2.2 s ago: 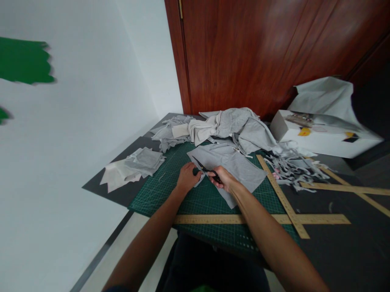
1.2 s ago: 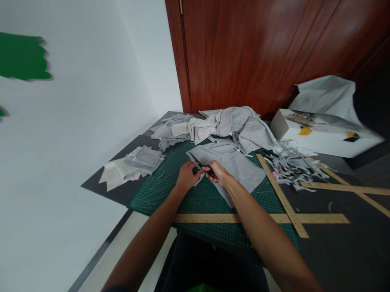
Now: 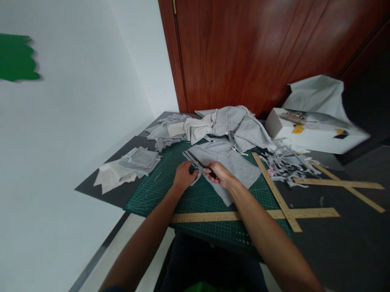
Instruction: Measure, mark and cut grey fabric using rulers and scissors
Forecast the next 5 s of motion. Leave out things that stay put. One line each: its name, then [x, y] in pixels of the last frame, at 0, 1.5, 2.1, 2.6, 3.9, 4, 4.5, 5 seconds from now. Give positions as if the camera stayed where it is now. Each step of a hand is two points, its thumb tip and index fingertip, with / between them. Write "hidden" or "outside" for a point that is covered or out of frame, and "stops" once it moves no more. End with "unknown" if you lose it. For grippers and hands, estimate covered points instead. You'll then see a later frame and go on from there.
black scissors: [201, 165] [239, 171] stops
narrow grey fabric strip: [197, 174] [210, 166] [220, 168] [225, 167] [231, 166] [227, 174] [226, 169] [230, 166]
left hand: [195, 170]/[195, 165] [213, 158]/[211, 162] [225, 164]/[221, 165] [223, 165]/[223, 161] [231, 176]/[230, 164] [228, 179]/[231, 168] [229, 175]/[228, 172] [227, 164]/[228, 170]
right hand: [204, 171]/[206, 171] [228, 165]/[224, 166] [224, 164]/[224, 166] [230, 164]/[230, 162] [238, 158]/[236, 160] [241, 157]/[239, 160] stops

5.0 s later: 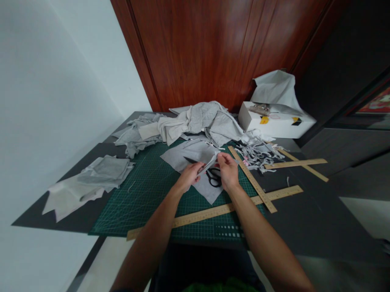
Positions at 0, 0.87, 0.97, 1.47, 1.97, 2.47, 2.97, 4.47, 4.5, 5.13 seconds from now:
black scissors: [208, 173] [208, 173] [208, 173] [208, 173] [208, 173] [208, 173] [208, 173] [205, 169] [205, 169] [213, 158]
narrow grey fabric strip: [208, 165] [197, 171] [196, 172] [199, 170] [199, 167] [209, 164] hidden hidden hidden hidden
left hand: [205, 162]/[207, 168] [202, 162]/[198, 163] [201, 163]/[197, 162] [204, 164]/[201, 165] [198, 163]/[197, 162] [204, 165]/[204, 165] [206, 176]/[209, 167] [204, 176]/[201, 165] [204, 176]/[200, 165] [197, 171]/[203, 166]
right hand: [218, 154]/[217, 156] [201, 168]/[200, 171] [199, 172]/[198, 173] [201, 167]/[201, 165] [202, 169]/[202, 171] [216, 158]/[218, 160] [218, 163]/[216, 160] [215, 178]/[211, 169] [215, 179]/[211, 169] [220, 173]/[217, 161]

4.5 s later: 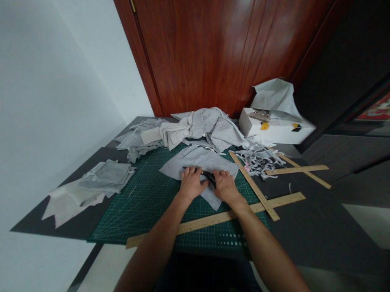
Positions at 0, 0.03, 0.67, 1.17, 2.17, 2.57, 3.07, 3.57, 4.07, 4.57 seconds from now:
black scissors: [207, 175] [207, 175] [215, 164] [215, 162] [216, 158] [217, 158] [214, 157] [221, 160] [229, 162] [234, 170]
grey fabric piece: [200, 169] [200, 169] [203, 171] [198, 175] [199, 177] [197, 176] [192, 175] [196, 176] stops
left hand: [206, 181]/[202, 170] [206, 181]/[202, 170] [199, 177]/[205, 171] [218, 183]/[214, 172] [193, 172]/[187, 162] [188, 170]/[183, 161] [185, 173]/[179, 164] [186, 174]/[179, 165] [188, 174]/[180, 165] [169, 165]/[171, 164]
right hand: [217, 184]/[213, 175] [217, 184]/[213, 174] [221, 179]/[218, 166] unknown

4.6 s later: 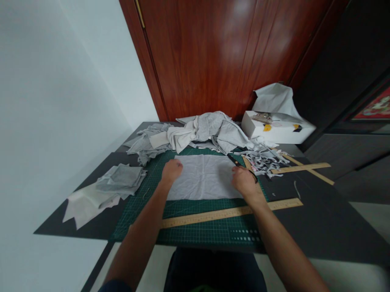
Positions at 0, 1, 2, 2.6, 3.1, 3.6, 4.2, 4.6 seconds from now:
grey fabric piece: [204, 177] [208, 177] [220, 176] [209, 174] stops
left hand: [179, 166]/[180, 166] [189, 168]/[193, 157] [202, 169]/[201, 171] [199, 164]/[198, 167] [198, 174]/[199, 171] [195, 170]/[195, 166] [192, 167]/[195, 165] [197, 163]/[195, 165]
right hand: [237, 176]/[233, 173] [227, 182]/[226, 180] [239, 175]/[237, 169] [230, 175]/[228, 170] [224, 174]/[222, 172] [221, 169]/[224, 163] [223, 168]/[224, 167] [223, 162]/[225, 166]

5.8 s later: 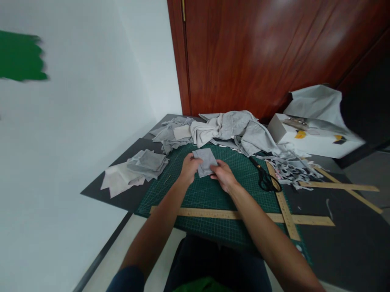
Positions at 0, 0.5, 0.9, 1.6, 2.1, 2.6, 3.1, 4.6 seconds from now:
grey fabric piece: [205, 161] [164, 160] [152, 165] [149, 161] stops
large light grey fabric piece: [257, 138] [257, 138] [257, 138] [257, 138] [257, 138] [255, 135] [237, 139] [220, 176]
left hand: [202, 163]/[200, 157] [162, 167]/[156, 154] [153, 168]/[146, 163] [189, 162]/[185, 156] [228, 157]/[227, 157] [242, 140]/[242, 141] [220, 133]/[219, 135] [229, 175]/[228, 174]
right hand: [208, 167]/[209, 164] [169, 162]/[167, 154] [161, 168]/[156, 163] [201, 167]/[196, 161] [236, 166]/[233, 159] [247, 164]/[249, 154] [248, 163]/[250, 154] [236, 168]/[236, 161]

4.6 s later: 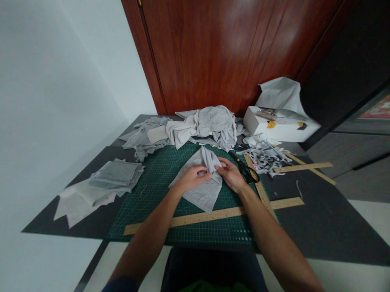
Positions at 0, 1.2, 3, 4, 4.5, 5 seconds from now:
large light grey fabric piece: [201, 178] [202, 174] [201, 175] [206, 176] [205, 173] [205, 149]
left hand: [210, 175]/[210, 175] [172, 159]/[169, 150] [196, 174]/[202, 161] [181, 163]/[185, 163] [179, 153]/[182, 150] [186, 154]/[190, 140]
right hand: [216, 167]/[216, 160] [237, 163]/[237, 154] [217, 175]/[209, 171] [234, 171]/[232, 170] [232, 152]/[230, 148] [226, 147]/[234, 129]

